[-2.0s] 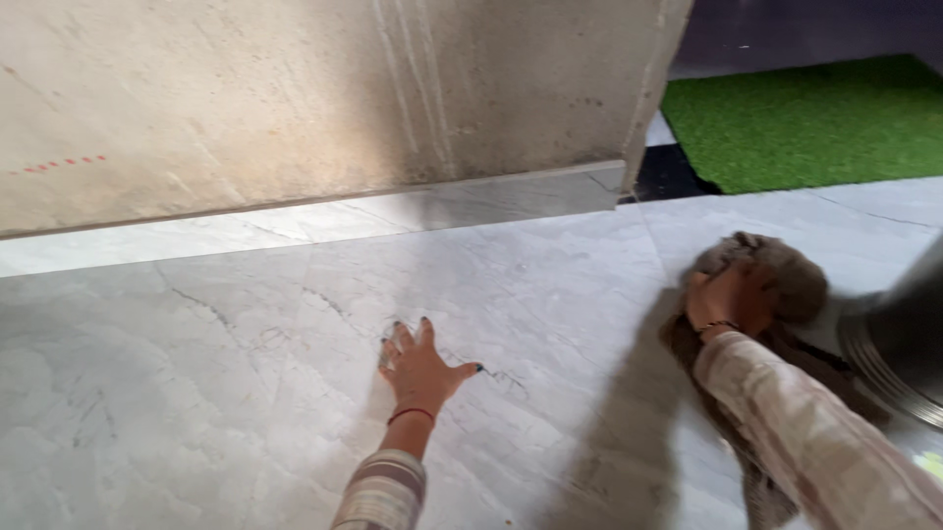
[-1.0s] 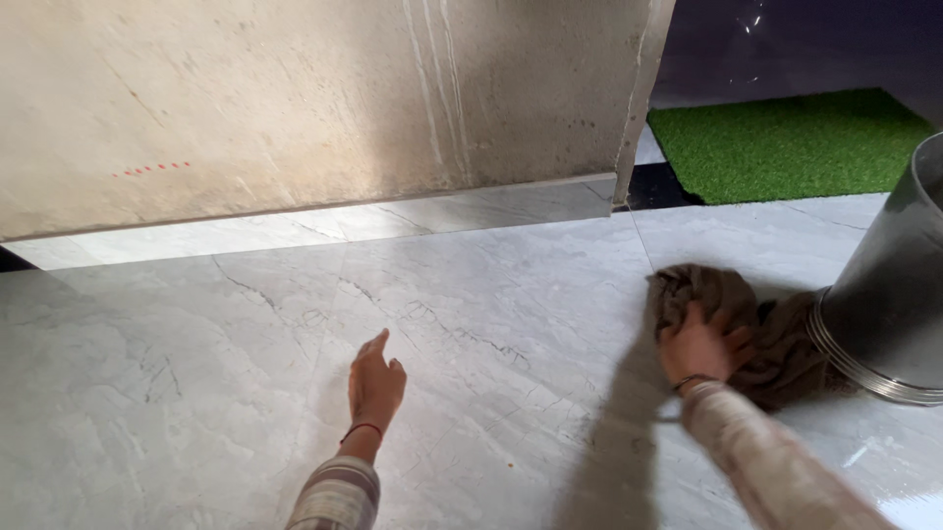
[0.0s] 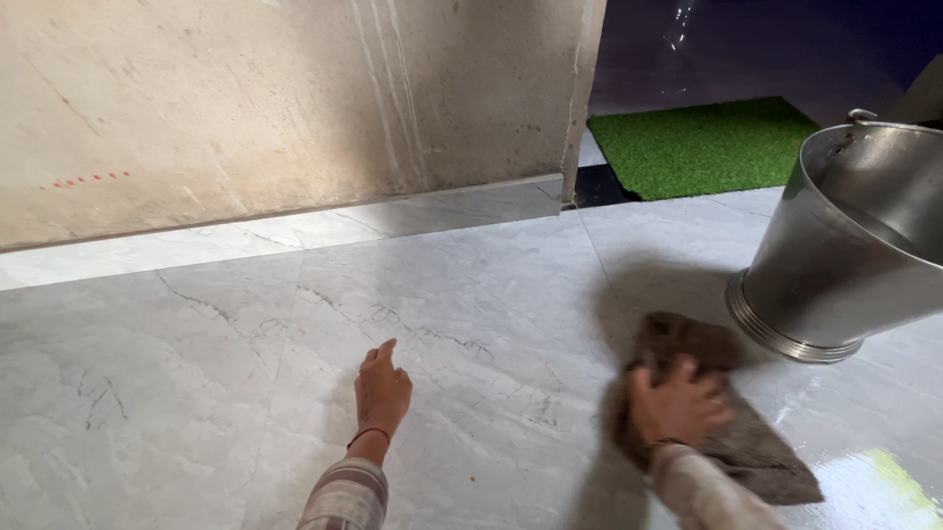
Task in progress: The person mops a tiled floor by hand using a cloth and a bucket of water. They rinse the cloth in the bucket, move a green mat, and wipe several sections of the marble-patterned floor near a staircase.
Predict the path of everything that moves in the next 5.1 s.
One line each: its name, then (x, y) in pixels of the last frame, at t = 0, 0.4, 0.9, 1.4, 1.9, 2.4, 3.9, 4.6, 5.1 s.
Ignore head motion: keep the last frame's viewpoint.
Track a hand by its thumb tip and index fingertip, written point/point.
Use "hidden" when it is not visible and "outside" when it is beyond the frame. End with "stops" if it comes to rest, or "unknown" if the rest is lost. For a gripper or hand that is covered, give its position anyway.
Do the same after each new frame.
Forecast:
brown mopping cloth: (704, 408) (561, 405) (853, 473) outside outside outside outside (885, 498) (706, 511)
left hand: (399, 369)/(393, 339) (476, 343)/(465, 327) (744, 389)/(743, 367) (823, 438)/(800, 395) outside outside (682, 499)/(654, 427) (681, 490)/(664, 425) (389, 367)/(386, 338)
right hand: (643, 368)/(691, 355) (494, 410)/(509, 367) (847, 466)/(880, 432) outside outside outside outside/(834, 513) (784, 466)/(830, 429) (645, 489)/(680, 436)

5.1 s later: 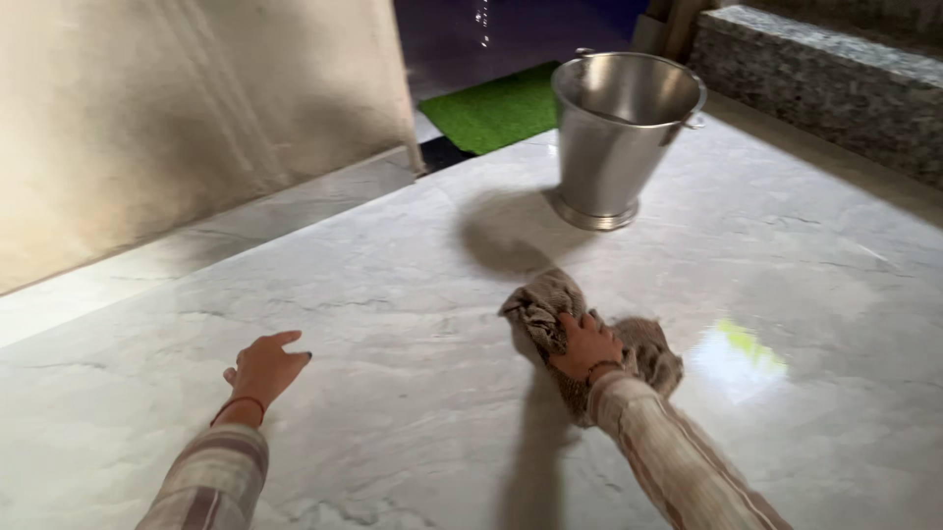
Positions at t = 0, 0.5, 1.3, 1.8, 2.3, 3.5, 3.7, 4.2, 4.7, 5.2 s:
brown mopping cloth: (586, 343) (333, 448) (283, 433) (183, 500) (192, 473) (192, 473) (192, 473) (217, 477) (198, 478) (366, 325)
steel bucket: (616, 135) (616, 135) (616, 135) (616, 135) (628, 138) (503, 190) (474, 200) (452, 209) stops
left hand: (318, 356)/(305, 336) (289, 381)/(276, 366) (102, 514)/(95, 500) (209, 410)/(191, 388) (293, 299)/(277, 277) (190, 332)/(167, 306) (200, 380)/(175, 347) (246, 481)/(216, 407) (111, 526)/(92, 502) (174, 503)/(85, 461)
right hand: (552, 362)/(563, 316) (355, 457)/(341, 412) (293, 441)/(312, 397) (423, 254)/(425, 238) (597, 147)/(598, 107) (438, 198)/(436, 193) (407, 208)/(403, 204) (277, 232)/(248, 211) (223, 494)/(199, 458) (381, 318)/(389, 280)

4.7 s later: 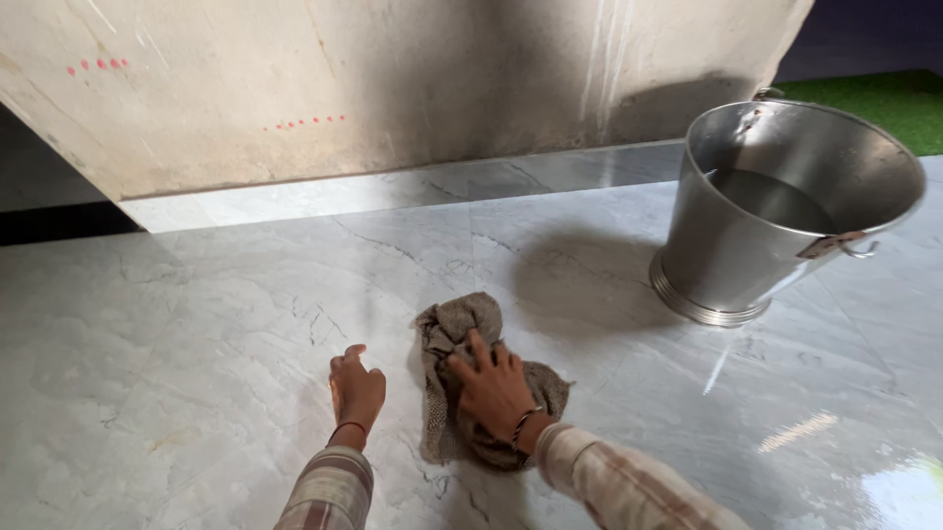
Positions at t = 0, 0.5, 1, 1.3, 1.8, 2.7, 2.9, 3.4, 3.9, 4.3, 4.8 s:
brown mopping cloth: (479, 380) (605, 298) (488, 308) (564, 314) (548, 256) (522, 248) (440, 267) (482, 334) (278, 341) (243, 395) (486, 367)
left hand: (372, 375)/(360, 349) (407, 377)/(357, 314) (418, 383)/(370, 323) (421, 388)/(377, 320) (419, 384)/(382, 309) (418, 379)/(377, 301) (422, 375)/(385, 310) (258, 333)/(254, 339) (222, 329)/(227, 318) (189, 324)/(195, 316) (172, 342)/(177, 339)
right hand: (464, 395)/(452, 355) (606, 294)/(630, 260) (508, 326)/(489, 295) (601, 297)/(597, 276) (546, 256)/(544, 232) (513, 263)/(514, 242) (436, 283)/(437, 263) (492, 339)/(515, 308) (288, 354)/(298, 323) (288, 405)/(281, 364) (484, 343)/(511, 330)

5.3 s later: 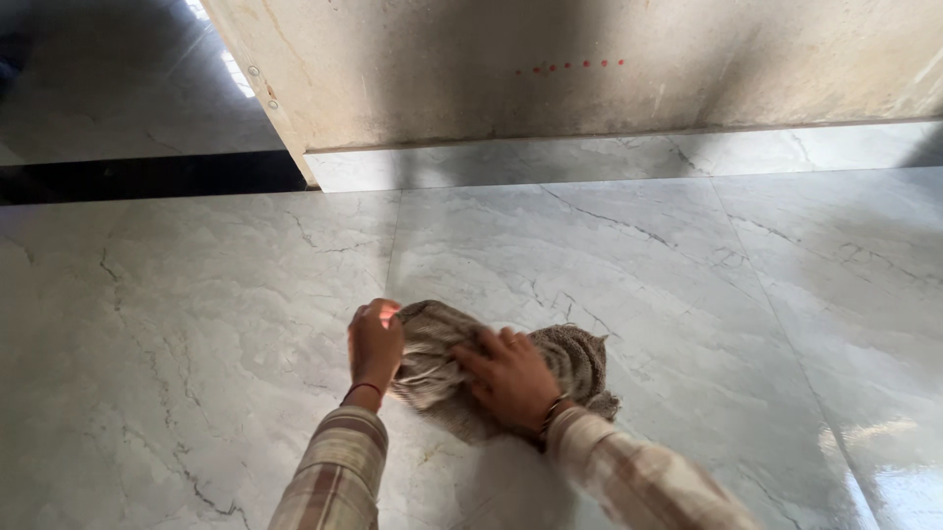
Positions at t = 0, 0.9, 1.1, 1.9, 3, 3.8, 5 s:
brown mopping cloth: (494, 368) (665, 239) (499, 263) (834, 353) (673, 383) (640, 380) (435, 401)
left hand: (394, 316)/(397, 308) (355, 335)/(362, 322) (344, 335)/(349, 321) (644, 288)/(646, 275) (624, 337)/(610, 308) (543, 389)/(536, 337) (242, 354)/(243, 355)
right hand: (458, 382)/(451, 344) (633, 222)/(644, 214) (476, 274)/(477, 262) (820, 356)/(844, 321) (648, 391)/(648, 343) (563, 401)/(591, 343) (363, 422)/(410, 370)

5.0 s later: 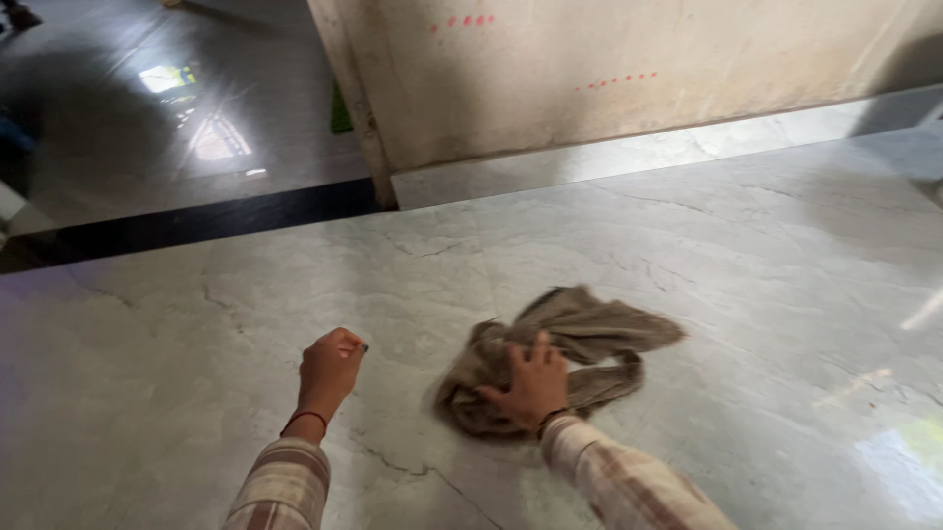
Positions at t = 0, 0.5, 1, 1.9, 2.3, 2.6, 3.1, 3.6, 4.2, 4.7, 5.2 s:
brown mopping cloth: (542, 361) (595, 365) (661, 332) (503, 332) (416, 379) (385, 381) (608, 283) (466, 252) (517, 309) (655, 229) (370, 302)
left hand: (361, 346)/(359, 347) (365, 344)/(364, 345) (344, 356)/(344, 358) (292, 396)/(292, 398) (304, 385)/(304, 386) (293, 387)/(295, 386) (287, 402)/(289, 401) (293, 387)/(293, 385) (394, 333)/(385, 326) (435, 355)/(406, 304) (393, 350)/(369, 339)
right hand: (483, 388)/(512, 340) (610, 361)/(638, 338) (612, 321)/(651, 299) (594, 298)/(613, 293) (370, 400)/(386, 343) (393, 365)/(373, 340) (598, 288)/(636, 256) (450, 274)/(453, 235) (555, 306)/(548, 272) (625, 238)/(647, 220) (385, 342)/(387, 304)

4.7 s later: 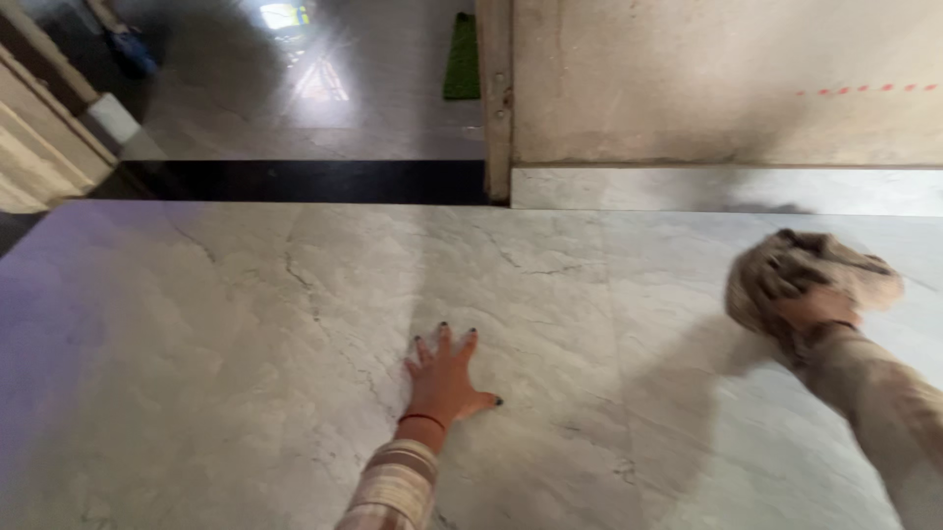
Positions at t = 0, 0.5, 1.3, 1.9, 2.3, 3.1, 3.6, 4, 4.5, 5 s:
brown mopping cloth: (803, 287) (430, 318) (383, 421) outside (301, 483) (430, 319) (466, 328) (462, 305) (344, 309) (321, 385)
left hand: (497, 403)/(472, 330) (449, 390)/(423, 369) (464, 456)/(428, 380) outside (425, 505)/(384, 449) (405, 385)/(401, 331) (436, 408)/(454, 357) (442, 359)/(441, 314) (315, 367)/(322, 318) (142, 440)/(109, 366)
right hand: (757, 291)/(791, 272) (440, 369)/(449, 322) (467, 363)/(470, 338) (452, 394)/(445, 390) (391, 369)/(403, 350) (465, 329)/(473, 283) (489, 343)/(498, 292) (489, 323)/(500, 276) (368, 357)/(375, 302) (312, 422)/(347, 346)

